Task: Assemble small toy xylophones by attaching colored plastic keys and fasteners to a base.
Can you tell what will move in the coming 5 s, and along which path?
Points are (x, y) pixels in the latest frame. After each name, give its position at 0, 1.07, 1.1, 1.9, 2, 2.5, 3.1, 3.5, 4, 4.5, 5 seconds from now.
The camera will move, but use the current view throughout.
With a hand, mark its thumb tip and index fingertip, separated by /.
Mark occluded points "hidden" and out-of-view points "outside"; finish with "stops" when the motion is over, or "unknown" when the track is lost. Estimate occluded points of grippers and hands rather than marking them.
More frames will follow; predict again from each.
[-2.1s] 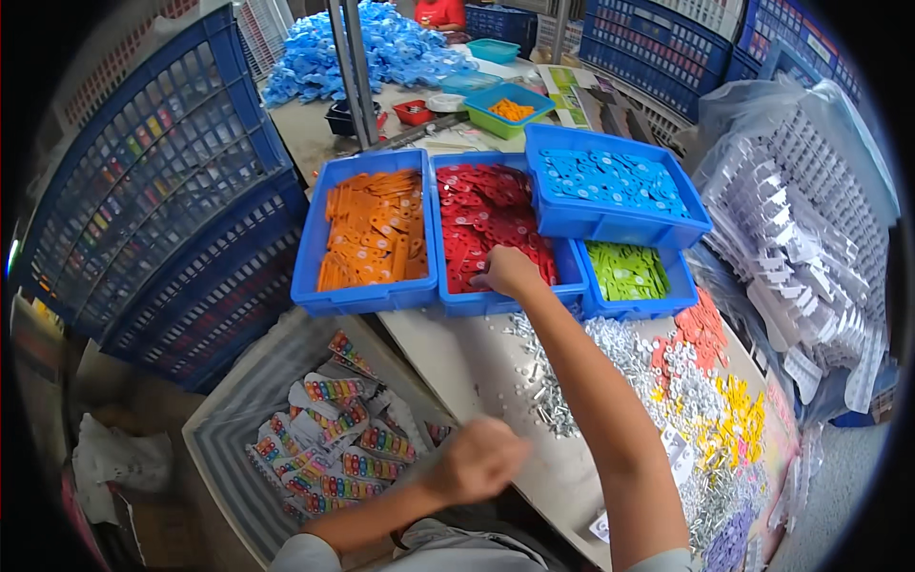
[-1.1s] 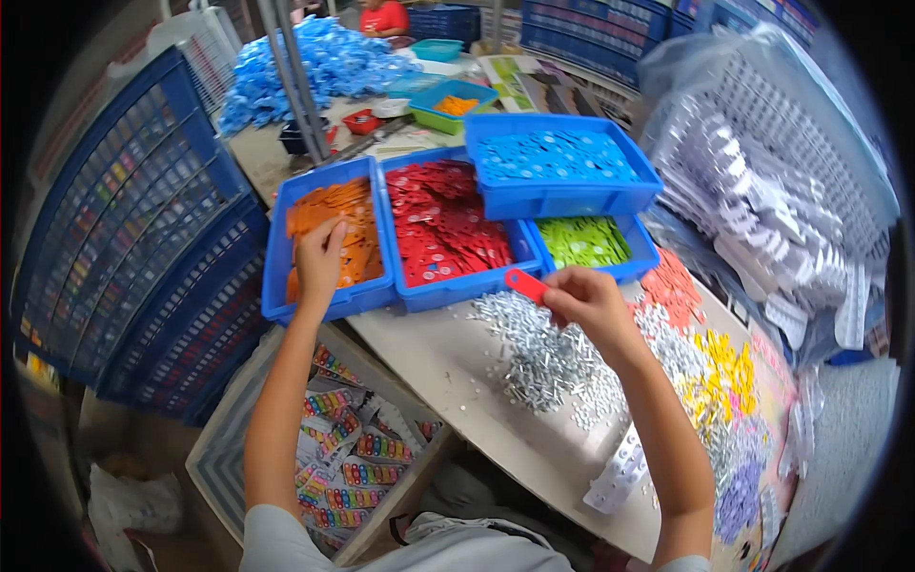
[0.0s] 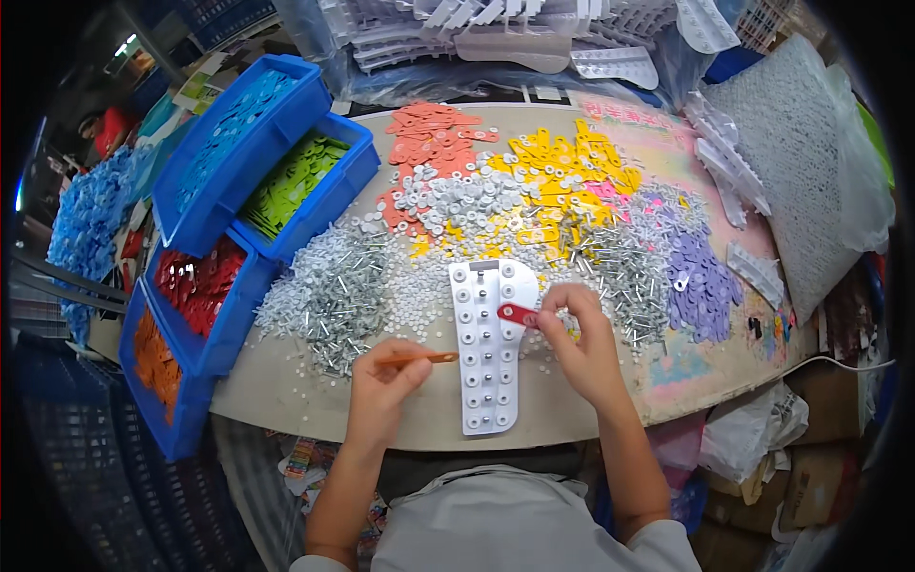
red key: (523, 316) (494, 289) (492, 290) (488, 291) stops
orange key: (422, 359) (486, 270) (485, 271) hidden hidden hidden (481, 273) stops
blue key: hidden hidden hidden hidden hidden (175, 180) (399, 293) (454, 309) (486, 314) stops
green key: hidden hidden hidden hidden hidden hidden (502, 320) (474, 340) (489, 333) stops
left hand: (421, 360)/(423, 360) (482, 265)/(462, 236) (481, 265)/(460, 232) (224, 188)/(222, 193) (224, 181)/(220, 188) (178, 171)/(183, 174) (398, 302)/(394, 295) (443, 306)/(435, 303) (488, 314)/(478, 290) (389, 213)/(393, 199) (389, 231)/(381, 217)
right hand: (541, 319)/(542, 316) (489, 292)/(514, 233) (490, 292)/(514, 233) (300, 198)/(303, 188) (303, 195)/(306, 188) (306, 210)/(280, 170) (514, 313)/(521, 306) (484, 334)/(488, 318) (487, 333)/(520, 289) (492, 334)/(516, 293) (574, 161)/(577, 158)

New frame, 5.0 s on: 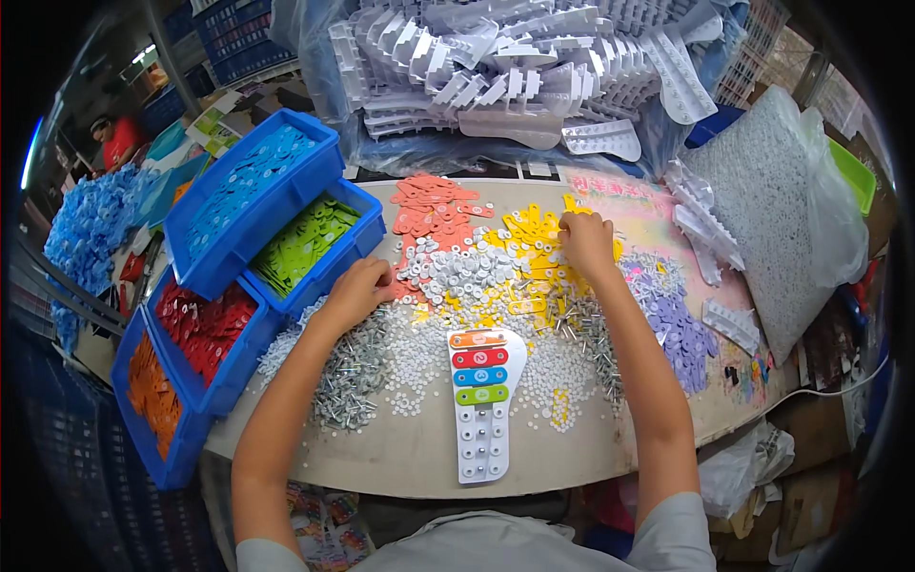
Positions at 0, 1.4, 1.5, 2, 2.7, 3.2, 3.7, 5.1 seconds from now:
salmon key: hidden (422, 424) (413, 420) (460, 414) (484, 412) stops
left hand: (391, 296)/(384, 282) (412, 428)/(417, 427) (404, 424)/(410, 425) (453, 421)/(461, 407) (475, 413)/(462, 385) (449, 419)/(431, 395) (424, 428)/(423, 425) (426, 450)/(427, 442)
right hand: (562, 235)/(564, 232) (494, 433)/(501, 426) (490, 434)/(500, 428) (489, 434)/(503, 422) (488, 433)/(516, 394) (533, 389)/(543, 369) (601, 249)/(607, 246) (610, 298)/(616, 297)

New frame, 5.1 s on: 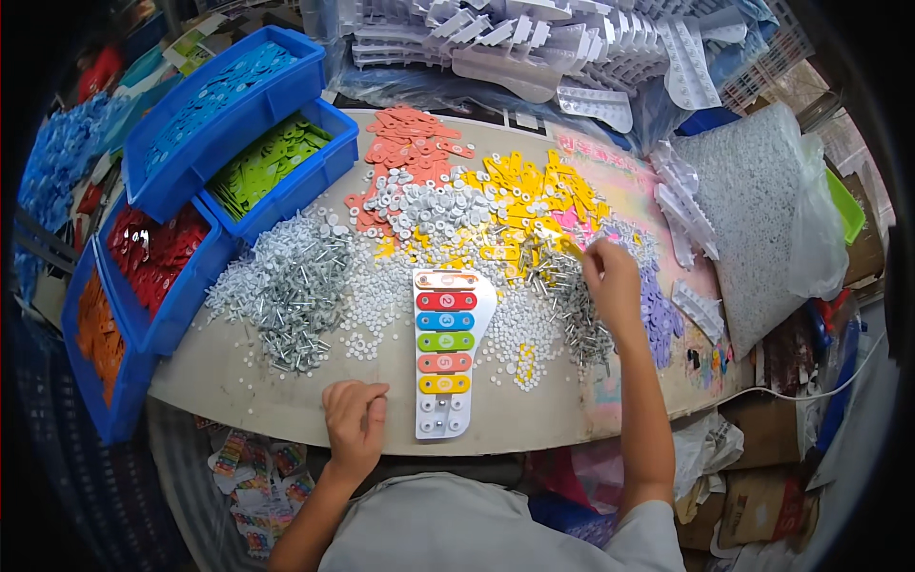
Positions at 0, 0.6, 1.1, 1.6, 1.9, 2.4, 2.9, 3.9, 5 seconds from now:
pink key: hidden hidden (582, 213) (503, 342) (447, 451) (437, 411) (443, 404) stops
purple key: hidden hidden hidden hidden hidden hidden hidden (484, 419) (443, 425)
left hand: (382, 399)/(382, 390) (376, 391)/(379, 385) (379, 390)/(381, 386) (395, 400)/(398, 389) (444, 442)/(450, 419) (424, 409)/(409, 400) (417, 408)/(397, 387) (414, 417)/(394, 379) (316, 362)/(306, 353)
right hand: (587, 259)/(593, 258) (567, 216)/(581, 214) (586, 213)/(589, 209) (521, 329)/(525, 314) (453, 447)/(458, 411) (452, 410)/(461, 397) (490, 389)/(509, 383) (511, 410)/(508, 408) (477, 416)/(491, 414)

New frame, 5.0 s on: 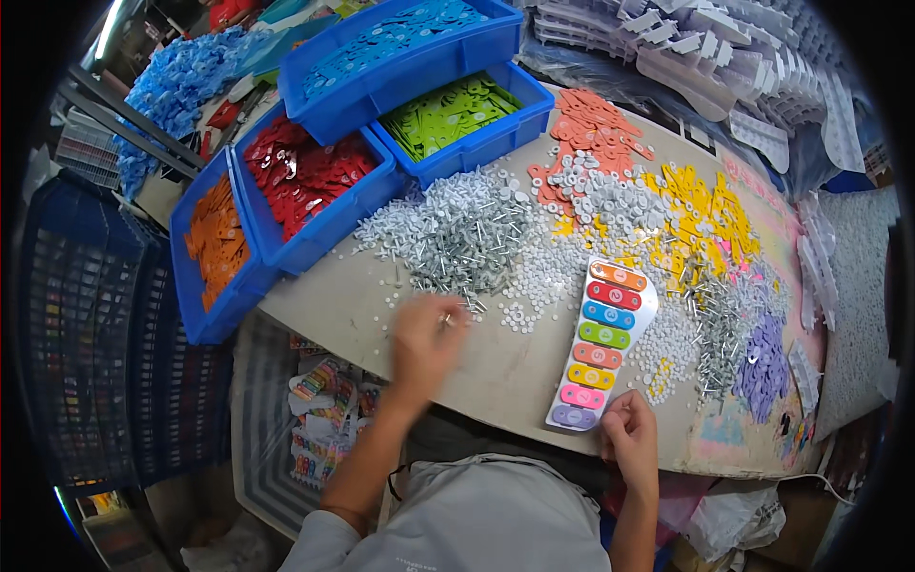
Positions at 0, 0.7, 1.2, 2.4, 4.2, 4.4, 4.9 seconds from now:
left hand: (467, 320)/(459, 308) (382, 257)/(376, 256) (460, 317)/(464, 306) (595, 256)/(594, 265) (479, 190)/(479, 186) (523, 207)/(530, 198) (580, 302)/(577, 302)
right hand: (599, 415)/(612, 418) (734, 404)/(734, 404) (745, 353)/(748, 352) (643, 283)/(650, 280) (762, 306)/(765, 303) (762, 307)/(764, 303) (692, 317)/(697, 315)

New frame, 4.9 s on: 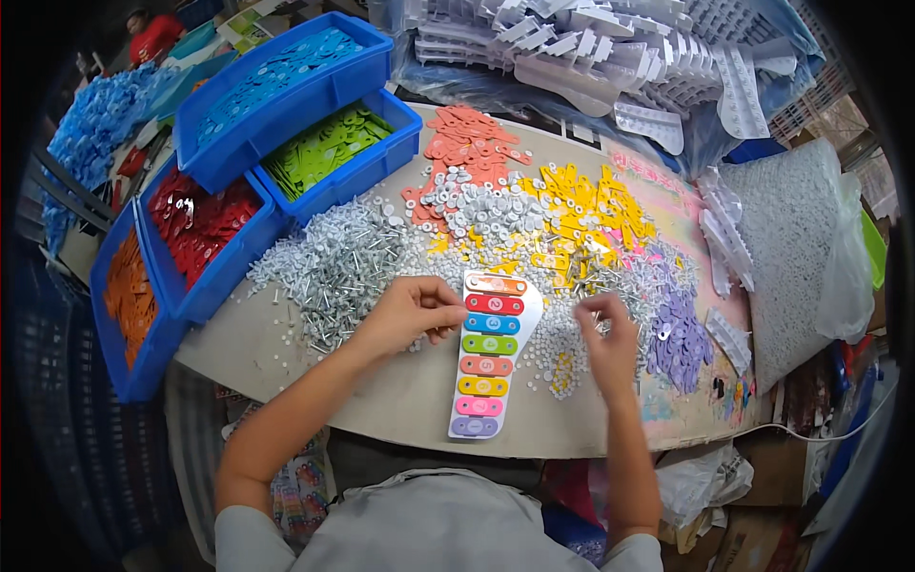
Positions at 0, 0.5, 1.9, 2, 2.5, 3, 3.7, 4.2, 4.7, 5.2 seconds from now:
white xylophone base: (489, 356) (489, 356) (489, 356) (489, 356) (489, 356) (489, 356) (489, 356) (477, 363) (450, 376) (441, 385)
left hand: (463, 314)/(461, 315) (474, 292)/(476, 296) (372, 222)/(373, 207) (349, 229)/(352, 217) (371, 236)/(370, 231) (462, 330)/(469, 324) (447, 335)/(449, 331) (442, 327)/(446, 322) (418, 339)/(421, 334) (386, 365)/(384, 356)
right hand: (586, 310)/(591, 307) (525, 303)/(535, 302) (555, 303)/(568, 300) (585, 302)/(592, 305) (668, 289)/(671, 289) (626, 298)/(627, 295) (536, 319)/(538, 305) (541, 307)/(544, 300) (508, 355)/(503, 318) (553, 347)/(557, 338)

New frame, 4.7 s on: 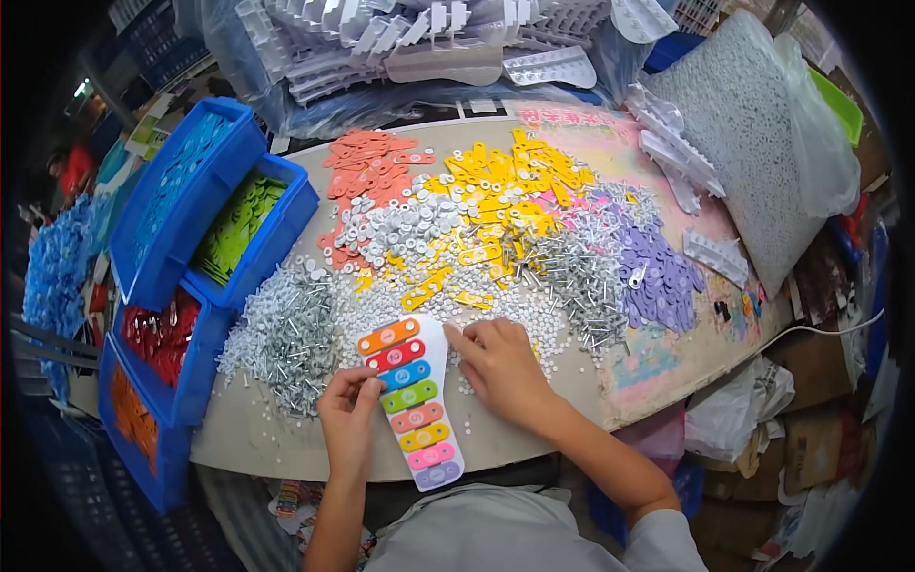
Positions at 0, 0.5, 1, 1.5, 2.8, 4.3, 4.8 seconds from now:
white xylophone base: (415, 406) (412, 416) (412, 414) (429, 384) (441, 384) (446, 379) (457, 375)
left hand: (374, 380)/(376, 374) (353, 414)/(350, 406) (379, 413)/(378, 408) (398, 379)/(396, 373) (381, 402)/(377, 398) (416, 349)/(416, 345) (435, 350)/(420, 358)
right hand: (470, 364)/(449, 330) (513, 341)/(513, 331) (541, 361)/(542, 358) (530, 365)/(532, 361) (632, 215)/(632, 207) (463, 343)/(464, 340) (456, 342)/(472, 301)

